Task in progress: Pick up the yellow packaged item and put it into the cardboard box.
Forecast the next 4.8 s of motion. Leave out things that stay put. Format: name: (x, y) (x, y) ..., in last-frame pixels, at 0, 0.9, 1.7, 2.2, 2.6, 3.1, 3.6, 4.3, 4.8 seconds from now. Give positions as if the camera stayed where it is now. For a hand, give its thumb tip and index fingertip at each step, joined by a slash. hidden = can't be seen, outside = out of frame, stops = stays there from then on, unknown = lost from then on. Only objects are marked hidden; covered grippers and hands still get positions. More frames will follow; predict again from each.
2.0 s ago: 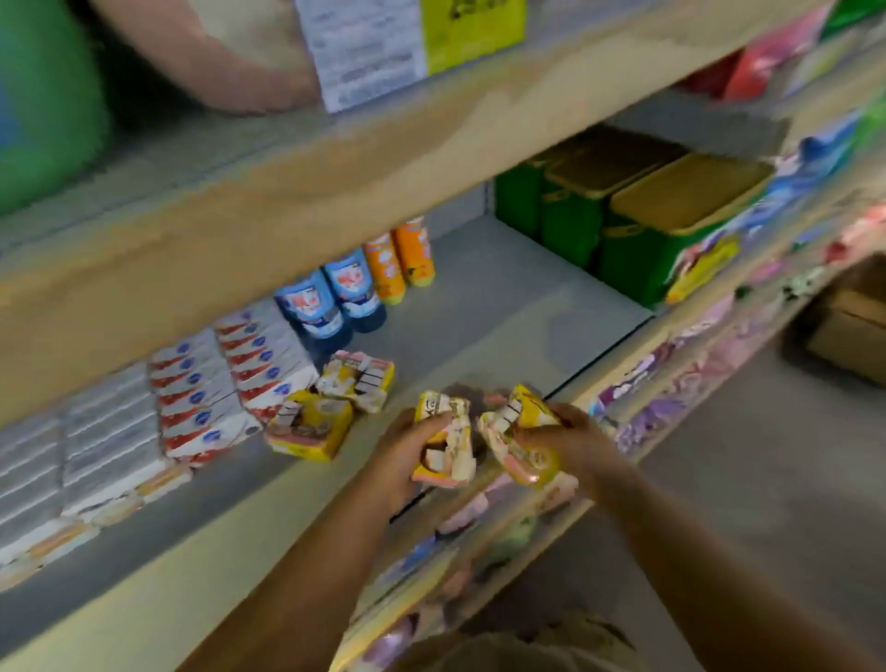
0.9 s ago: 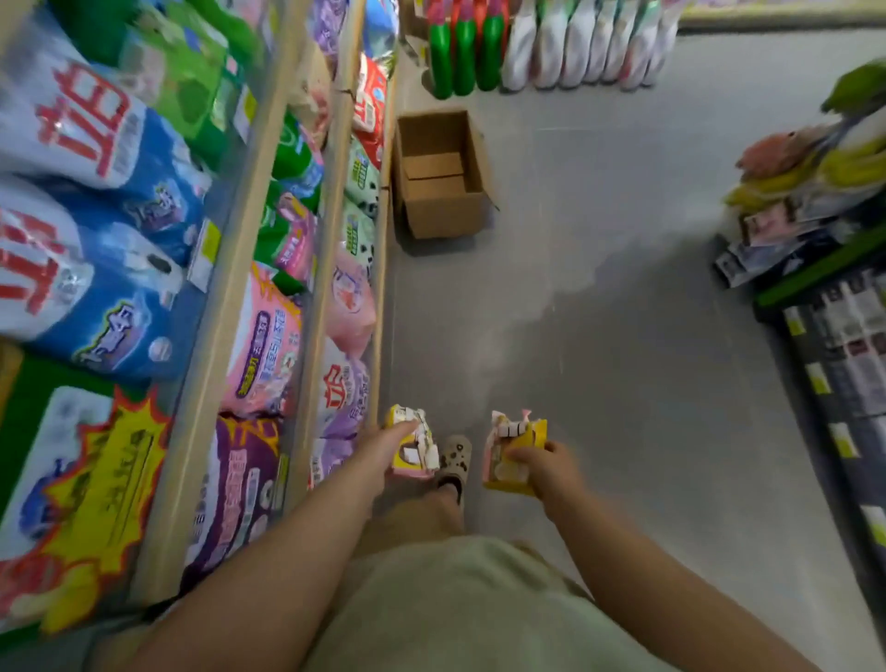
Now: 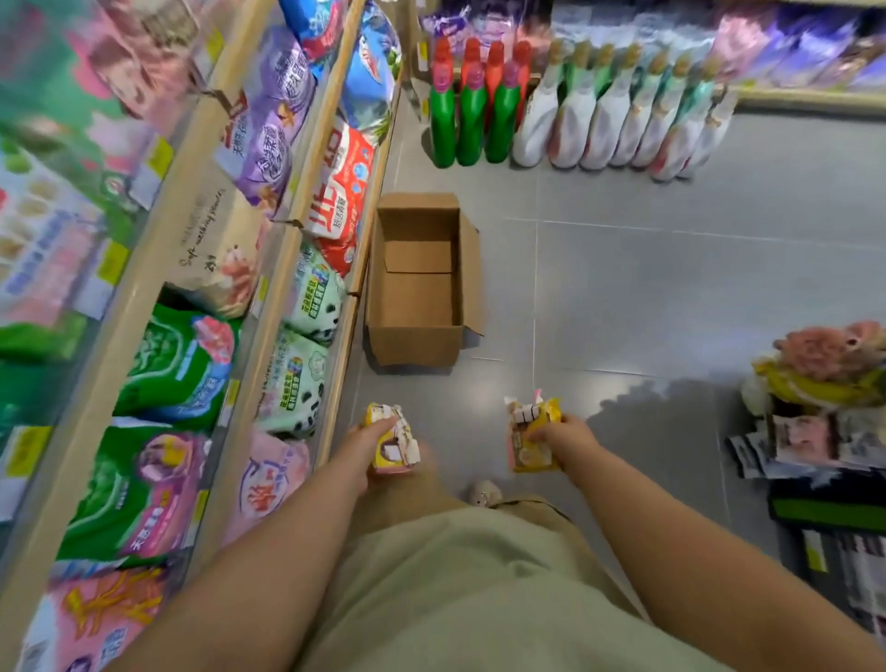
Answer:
yellow and white soap pack: (393, 438) (375, 228) (364, 259) (385, 253) (409, 268) (412, 289) (409, 284) stops
yellow and white soap pack: (533, 434) (483, 229) (398, 292) (390, 277) stops
left hand: (399, 419)/(392, 426) (378, 212)/(372, 223) (361, 248)/(360, 247) (388, 241)/(383, 241) (388, 248)/(381, 245) (376, 260)/(366, 254) (372, 256)/(361, 249) (379, 257)/(382, 259) (337, 184)/(339, 187)
right hand: (527, 440)/(535, 423) (476, 227)/(477, 225) (394, 291)/(400, 292) (396, 263)/(390, 264) (408, 268)/(404, 269) (409, 289)/(411, 291) (408, 284)/(419, 283) (421, 242)/(418, 250) (435, 177)/(440, 191)

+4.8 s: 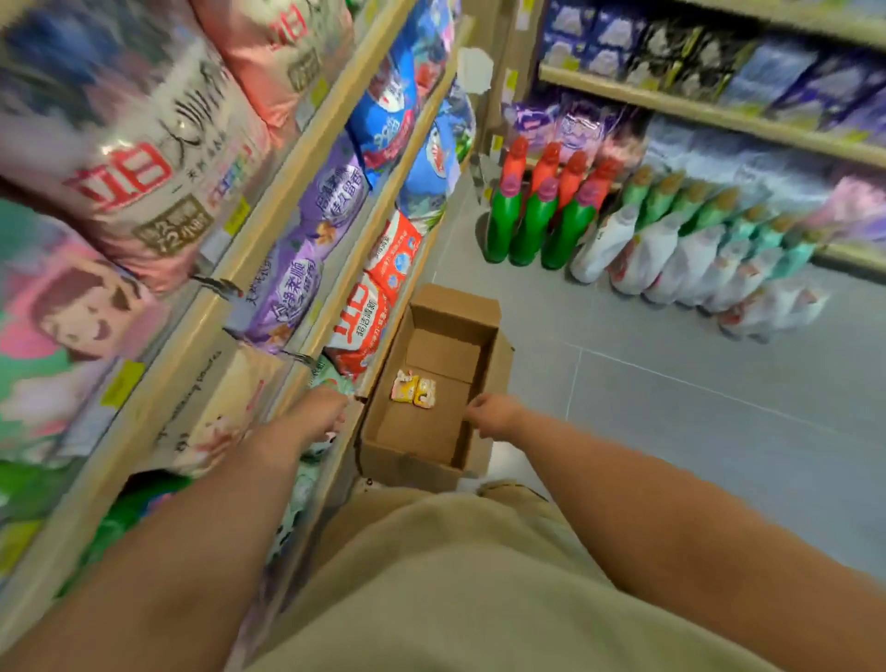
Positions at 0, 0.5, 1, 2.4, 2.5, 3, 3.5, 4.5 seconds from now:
left hand: (347, 397)/(348, 402) outside outside unknown
right hand: (469, 408)/(472, 414) (441, 623)/(441, 608) outside unknown

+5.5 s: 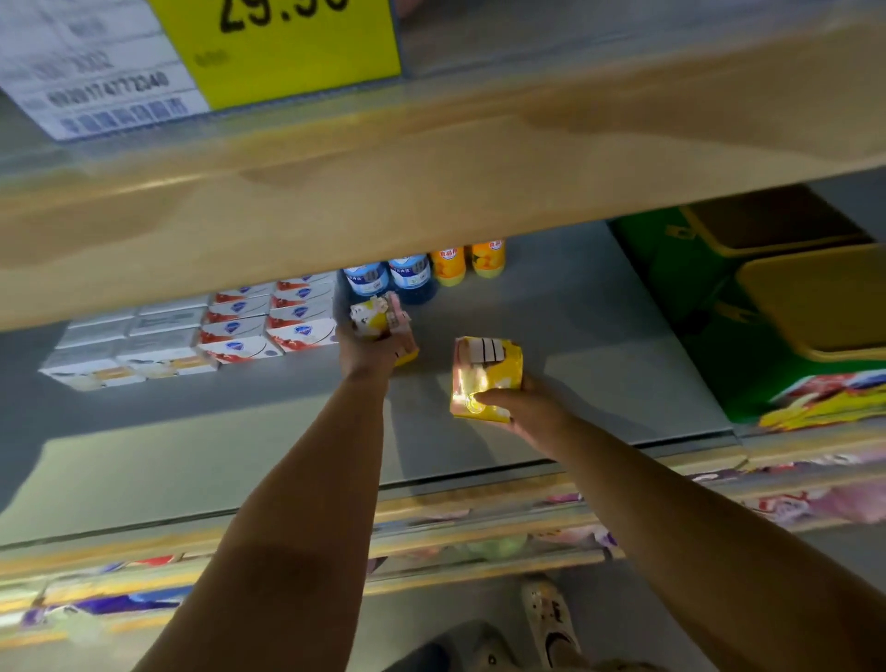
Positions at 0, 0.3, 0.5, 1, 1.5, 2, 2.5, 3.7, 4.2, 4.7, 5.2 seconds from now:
yellow and white soap pack: (486, 378) (490, 381) (512, 402) (780, 586) outside outside outside outside outside outside outside
yellow and white soap pack: (385, 328) (403, 366) (403, 404) (593, 501) outside outside outside outside outside outside outside
left hand: (411, 339)/(360, 317) (423, 370)/(418, 364) (413, 402)/(420, 396) (614, 521)/(608, 486) outside outside outside outside outside outside outside
right hand: (472, 400)/(474, 378) (473, 398)/(476, 375) (486, 411)/(488, 388) (690, 542)/(686, 513) outside outside outside outside outside outside outside

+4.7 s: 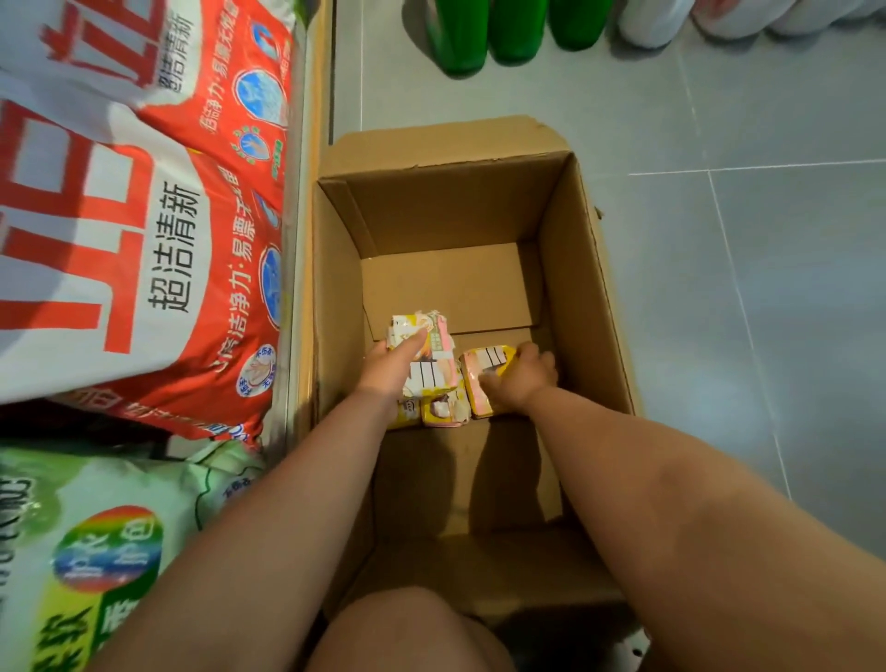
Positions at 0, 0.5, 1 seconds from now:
yellow and white soap pack: (490, 378) (496, 352) (496, 352)
yellow and white soap pack: (424, 353) (426, 305) (406, 324)
left hand: (427, 329)/(419, 337) (392, 272)/(357, 256) (337, 313)/(307, 295)
right hand: (485, 374)/(519, 348) (440, 303)/(428, 314) (420, 313)/(423, 320)

